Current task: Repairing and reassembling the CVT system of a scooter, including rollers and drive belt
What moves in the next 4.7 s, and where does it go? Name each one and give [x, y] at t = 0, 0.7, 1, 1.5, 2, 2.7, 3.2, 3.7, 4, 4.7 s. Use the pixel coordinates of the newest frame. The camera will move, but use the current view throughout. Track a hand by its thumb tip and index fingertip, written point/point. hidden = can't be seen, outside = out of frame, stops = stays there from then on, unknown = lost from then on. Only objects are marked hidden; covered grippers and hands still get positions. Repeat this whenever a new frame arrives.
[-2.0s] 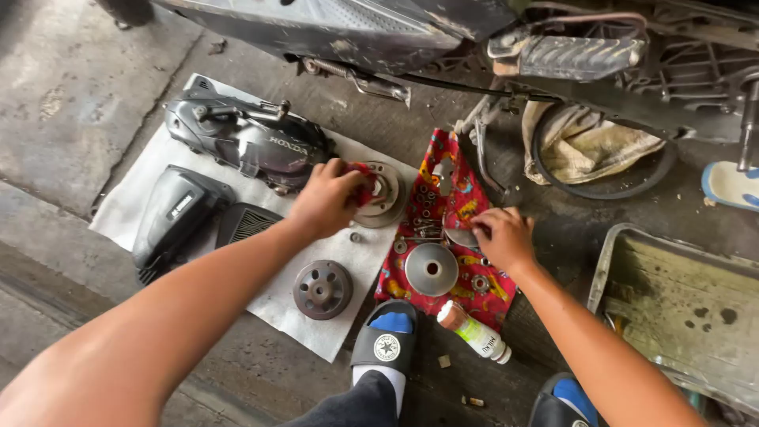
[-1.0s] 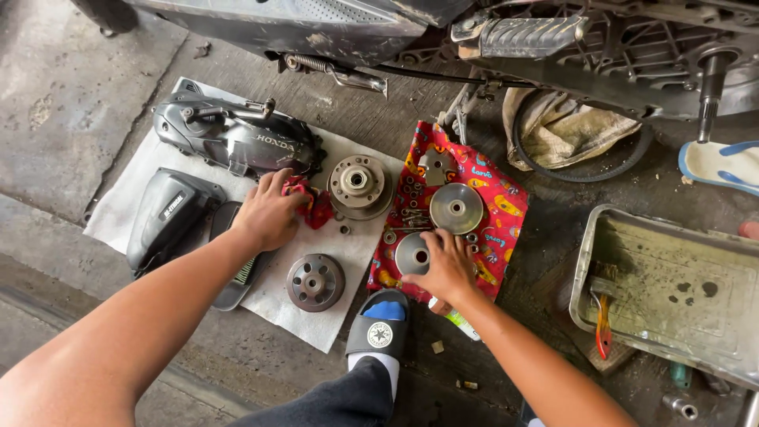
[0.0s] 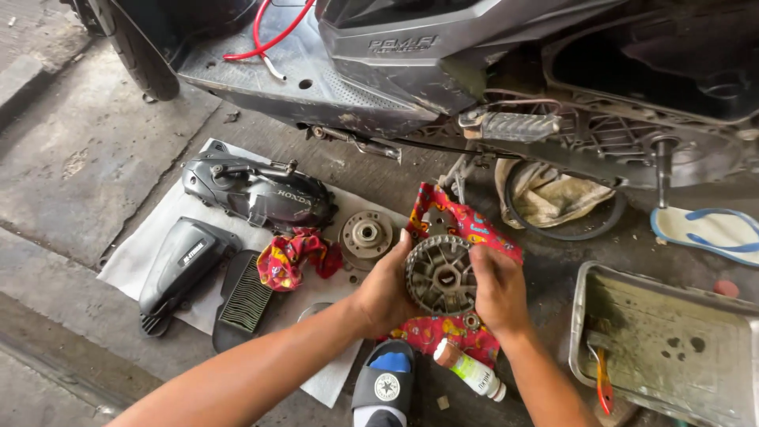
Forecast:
round metal variator pulley with roller slots: [446, 276] [375, 228] [383, 227] [394, 232] [420, 240] [450, 280] [453, 282] [449, 282] [448, 290] [449, 292]
small cylindrical roller weight: hidden hidden hidden hidden [475, 209] [506, 251] [513, 265] [525, 260] [567, 276] [586, 278]
left hand: [402, 225]/[446, 244] [333, 192]/[362, 199] [338, 193]/[370, 197] [344, 196]/[382, 200] [410, 238]/[411, 214] [431, 248]/[445, 229] [435, 250]/[449, 231] [428, 252]/[442, 231] [430, 260]/[443, 240] [430, 262]/[442, 243]
right hand: [474, 249]/[476, 283] [435, 254]/[437, 232] [435, 240]/[435, 229] [414, 240]/[425, 225] [481, 217]/[487, 203] [504, 272]/[514, 244] [511, 275]/[520, 260] [518, 284]/[533, 252] [568, 297]/[564, 278] [592, 287]/[578, 242]

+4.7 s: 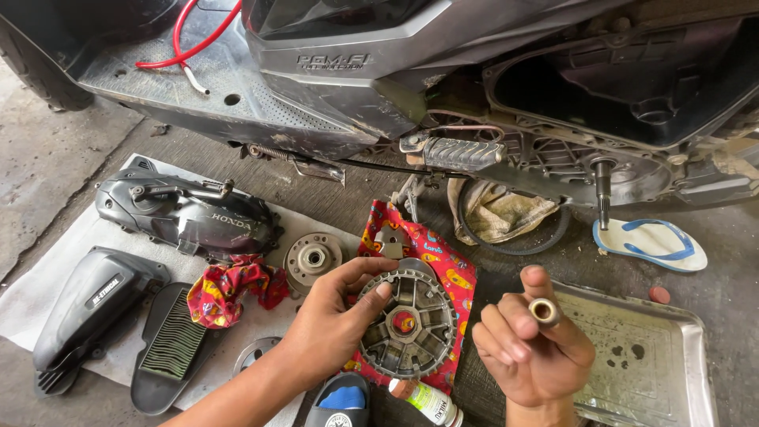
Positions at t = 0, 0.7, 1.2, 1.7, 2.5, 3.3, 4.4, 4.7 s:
round metal variator pulley with roller slots: [404, 323] [404, 318] [391, 304] [348, 257] [371, 270] [373, 276] [380, 269] [379, 266]
small cylindrical roller weight: [543, 312] [437, 315] [415, 300] [367, 244] hidden hidden hidden hidden
small cylindrical roller weight: hidden hidden hidden hidden [492, 299] [466, 323] [406, 270] [406, 267]
left hand: [383, 293]/[396, 269] [385, 288]/[397, 267] [374, 275]/[385, 251] [320, 234]/[319, 228] [345, 243]/[342, 236] [345, 255]/[345, 243] [353, 262]/[343, 240] [352, 262]/[342, 239]
right hand: [549, 321]/[534, 273] [441, 337]/[452, 319] [459, 247]/[455, 248] [394, 259]/[394, 253] [504, 305]/[488, 283] [464, 350]/[474, 309] [400, 281]/[408, 263] [400, 287]/[413, 246]

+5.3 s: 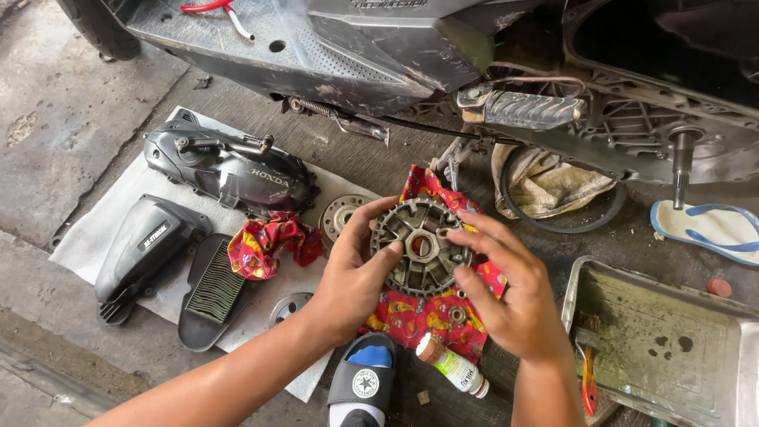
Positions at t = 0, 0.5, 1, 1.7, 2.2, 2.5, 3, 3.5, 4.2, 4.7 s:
round metal variator pulley with roller slots: [421, 247] [428, 256] [426, 266] [432, 254] [407, 221] [399, 223] [405, 235] [412, 253] [417, 265] [423, 274]
small cylindrical roller weight: hidden hidden hidden hidden hidden hidden hidden hidden [518, 318] [458, 276]
left hand: [394, 251]/[397, 203] [400, 265]/[411, 210] [401, 272]/[412, 221] [423, 282]/[409, 203] [416, 282]/[387, 165] [414, 277]/[375, 173] [417, 288]/[381, 185] [431, 314]/[388, 201] [432, 327]/[392, 213] [434, 339]/[400, 219]
right hand: [456, 273]/[448, 238] [459, 267]/[461, 247] [460, 273]/[456, 261] [432, 318]/[472, 207] [464, 273]/[468, 153] [430, 243]/[430, 233] [428, 235]/[425, 223] [448, 236]/[436, 222] [519, 327]/[513, 304] [462, 298]/[465, 272]

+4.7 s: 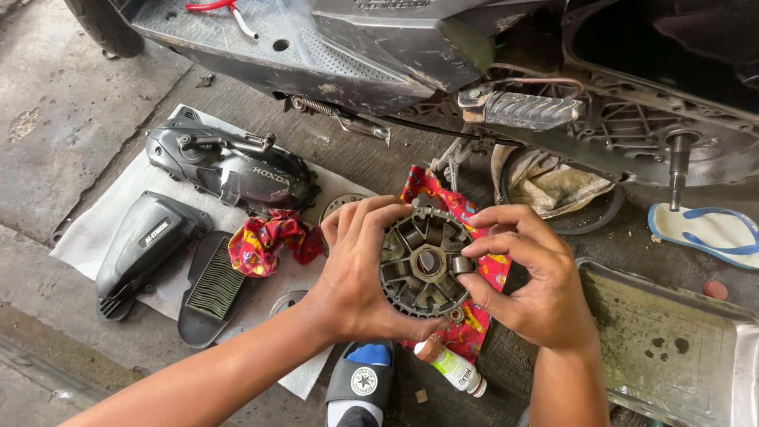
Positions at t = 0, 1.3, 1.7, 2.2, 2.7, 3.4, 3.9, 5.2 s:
round metal variator pulley with roller slots: [428, 262] [385, 209] [399, 225] [414, 243] [419, 246] [425, 252] [426, 253] [418, 232]
small cylindrical roller weight: [463, 264] [412, 203] hidden hidden hidden hidden hidden hidden
small cylindrical roller weight: hidden hidden hidden [487, 276] [486, 282] [499, 282] [452, 286] hidden
left hand: [438, 326]/[407, 207] [406, 252]/[355, 172] [419, 275]/[370, 181] [431, 300]/[387, 193] [435, 306]/[391, 196] [443, 312]/[399, 202] [443, 311]/[399, 204] [447, 262]/[379, 194]
right hand: [466, 286]/[469, 261] [404, 224]/[408, 213] [453, 221]/[450, 206] [477, 290]/[497, 286] [484, 304]/[509, 275] [514, 296]/[500, 268] [462, 269]/[465, 266] [417, 301]/[461, 218]

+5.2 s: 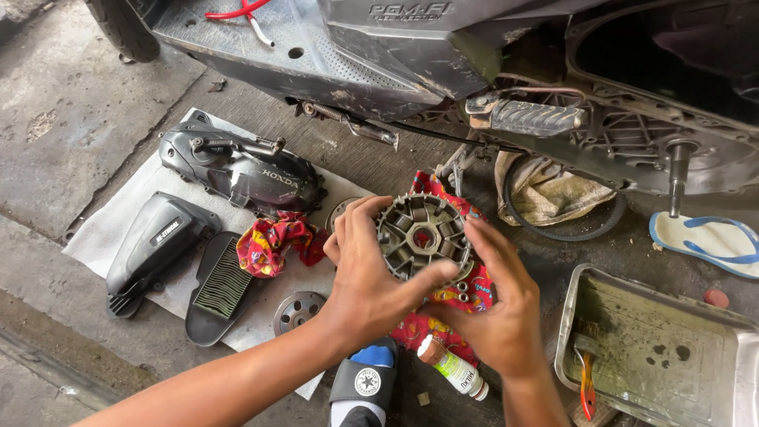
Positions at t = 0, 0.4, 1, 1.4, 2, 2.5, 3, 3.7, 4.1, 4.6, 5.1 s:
round metal variator pulley with roller slots: [423, 240] [444, 256] [437, 253] [402, 224] [408, 237] [410, 238] [410, 244] [416, 246] stops
small cylindrical roller weight: hidden hidden hidden hidden hidden hidden [482, 239] [505, 251] [453, 257] [447, 260] [443, 257]
left hand: [452, 269]/[385, 201] [430, 329]/[413, 194] [434, 326]/[437, 188] [415, 267]/[379, 176] [427, 281]/[384, 189] [432, 285]/[388, 191] [425, 294]/[386, 197] [432, 298]/[393, 197] [435, 297]/[396, 197] [432, 295]/[394, 200] [439, 299]/[394, 199]
right hand: [422, 307]/[466, 226] [455, 322]/[497, 234] [492, 302]/[479, 201] [441, 218]/[429, 198] [429, 217]/[421, 205] [430, 229]/[422, 219] [493, 248]/[477, 240] [505, 251]/[496, 250] [451, 270]/[454, 252] [450, 271]/[454, 252] [462, 273]/[465, 244]

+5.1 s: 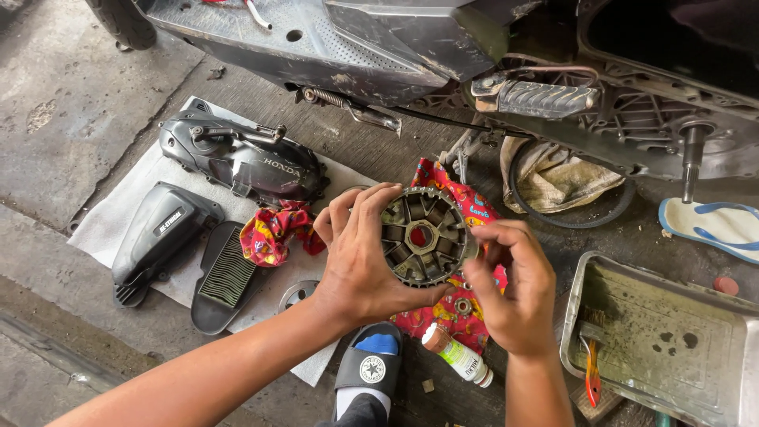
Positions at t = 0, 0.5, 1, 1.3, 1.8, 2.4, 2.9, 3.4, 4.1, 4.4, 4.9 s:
round metal variator pulley with roller slots: [421, 237] [427, 223] [402, 205] [400, 204] [408, 215] [414, 226] [418, 234] [431, 253] [433, 259] stops
small cylindrical roller weight: [447, 248] [424, 240] [400, 232] [400, 232] [407, 245] [413, 256] [417, 262] [428, 281] [429, 288] stops
small cylindrical roller weight: hidden hidden hidden hidden hidden [515, 276] [539, 303] [469, 267] [460, 272] stops
left hand: [442, 291]/[396, 188] [433, 291]/[398, 148] [426, 261]/[379, 153] [429, 253]/[373, 157] [429, 269]/[382, 166] [441, 286]/[389, 176] [439, 292]/[393, 183] [442, 310]/[411, 197] [443, 316]/[414, 202] stops
right hand: [466, 265]/[470, 235] [443, 276]/[459, 196] [455, 213]/[439, 172] [427, 220]/[419, 189] [468, 246]/[474, 226] [523, 296]/[528, 258] [539, 306]/[547, 277] [473, 285]/[485, 272] [478, 292]/[463, 276] [491, 290]/[470, 273] [484, 294]/[460, 274]

